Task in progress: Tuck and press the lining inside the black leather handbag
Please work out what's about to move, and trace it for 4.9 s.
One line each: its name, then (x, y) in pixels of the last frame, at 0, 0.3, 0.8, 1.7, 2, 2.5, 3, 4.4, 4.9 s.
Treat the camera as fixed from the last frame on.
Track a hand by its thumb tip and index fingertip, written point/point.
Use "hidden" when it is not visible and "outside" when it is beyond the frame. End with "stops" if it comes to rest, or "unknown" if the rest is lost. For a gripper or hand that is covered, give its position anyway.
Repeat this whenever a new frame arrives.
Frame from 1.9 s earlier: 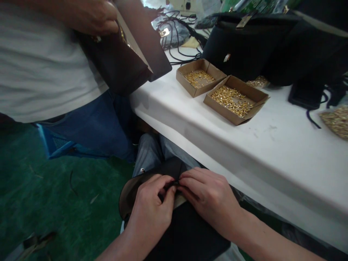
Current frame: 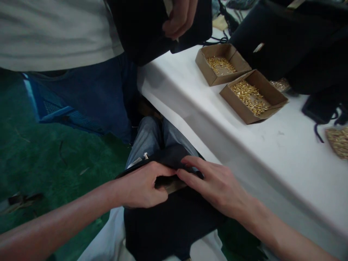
black leather handbag with gold clasp: (171, 197) (168, 200) (169, 203) (173, 201) (175, 213) (177, 209) (183, 202) (177, 200) (180, 197)
left hand: (163, 190)/(173, 193) (164, 194)/(174, 194) (168, 199)/(178, 193) (178, 211)/(189, 189) (187, 212)/(192, 195) (194, 209)/(200, 191) (189, 208)/(202, 187) (179, 207)/(203, 180) (182, 214)/(206, 179)
right hand: (192, 176)/(178, 172) (189, 176)/(177, 172) (189, 173)/(183, 173) (199, 174)/(189, 177) (205, 185)/(194, 190) (205, 181)/(197, 187) (215, 183)/(204, 181) (208, 177)/(204, 178) (211, 171)/(204, 173)

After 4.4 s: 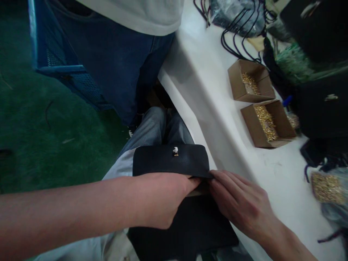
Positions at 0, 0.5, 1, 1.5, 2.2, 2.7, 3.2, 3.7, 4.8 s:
black leather handbag with gold clasp: (178, 199) (181, 197) (167, 208) (176, 203) (176, 198) (174, 198) (175, 196) (192, 191) (192, 189)
left hand: (179, 207)/(209, 187) (179, 214)/(212, 187) (188, 216)/(195, 201) (196, 202)/(195, 199) (194, 203)/(201, 194) (188, 208)/(196, 199) (192, 199)/(203, 186) (200, 180)/(208, 176) (198, 168)/(205, 168)
right hand: (216, 185)/(210, 185) (220, 181)/(212, 181) (215, 190)/(207, 193) (211, 190)/(204, 193) (214, 193)/(209, 200) (213, 194)/(209, 198) (207, 189)/(203, 184) (212, 176)/(207, 175) (203, 170)/(203, 169)

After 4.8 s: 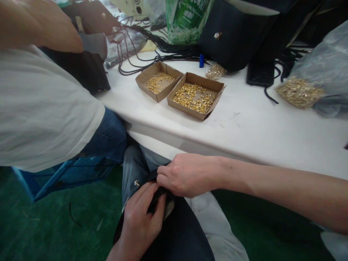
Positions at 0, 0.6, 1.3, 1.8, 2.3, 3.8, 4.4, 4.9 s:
black leather handbag with gold clasp: (159, 219) (158, 215) (153, 216) (148, 228) (157, 228) (158, 243) (152, 238) (156, 229)
left hand: (158, 191)/(164, 186) (161, 195)/(166, 189) (162, 200)/(165, 191) (164, 210)/(167, 195) (172, 203)/(174, 205) (179, 213)/(173, 210) (171, 203)/(171, 207) (169, 181)/(169, 184)
right hand: (166, 187)/(167, 185) (183, 189)/(181, 197) (182, 189)/(178, 196) (177, 195)/(177, 206) unknown

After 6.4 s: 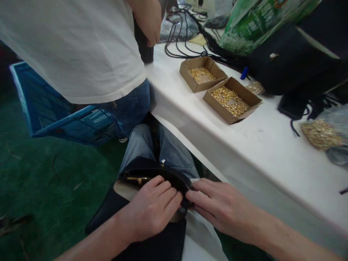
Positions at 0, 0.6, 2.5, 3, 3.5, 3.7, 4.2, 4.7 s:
black leather handbag with gold clasp: (145, 204) (146, 196) (151, 192) (155, 192) (156, 189) (155, 191) stops
left hand: (179, 202)/(181, 200) (181, 198)/(183, 199) (184, 197)/(184, 204) (179, 199)/(185, 204) (183, 192)/(189, 189) (181, 192)/(189, 192) (173, 192)/(188, 188) (174, 200)/(178, 199)
right hand: (194, 200)/(191, 204) (196, 195)/(200, 211) unknown

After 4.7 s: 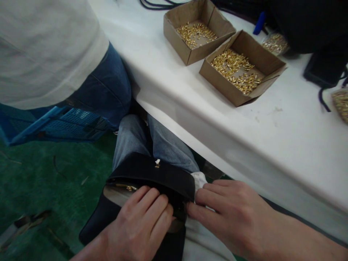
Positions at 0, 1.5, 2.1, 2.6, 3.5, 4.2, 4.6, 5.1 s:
black leather handbag with gold clasp: (141, 207) (138, 206) (140, 203) (141, 202) (142, 206) (142, 205) (144, 205) (145, 201)
left hand: (168, 212)/(173, 209) (169, 221)/(179, 209) (176, 221)/(182, 209) (176, 223)/(179, 213) (174, 204)/(184, 207) (169, 223)/(182, 204) (175, 222)/(183, 200) (170, 219)/(182, 202)

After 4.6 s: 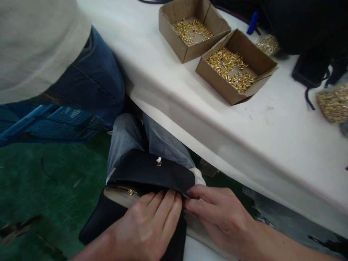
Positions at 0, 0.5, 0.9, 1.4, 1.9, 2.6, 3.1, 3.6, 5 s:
black leather handbag with gold clasp: (141, 206) (142, 202) (140, 202) (143, 203) (143, 205) (136, 200) (128, 196) (129, 195) (147, 196)
left hand: (174, 222)/(181, 199) (169, 219)/(180, 201) (175, 222)/(181, 207) (181, 223)/(188, 205) (186, 215)/(189, 204) (174, 218)/(169, 220) (161, 216)/(173, 200) outside/(138, 238) (115, 184)/(134, 178)
right hand: (197, 203)/(188, 218) (195, 206)/(191, 221) (198, 207)/(190, 220) (205, 212)/(200, 220) (192, 208)/(193, 198) (185, 215)/(186, 217) (181, 211)/(181, 208) (153, 217)/(164, 222) (132, 199)/(129, 211)

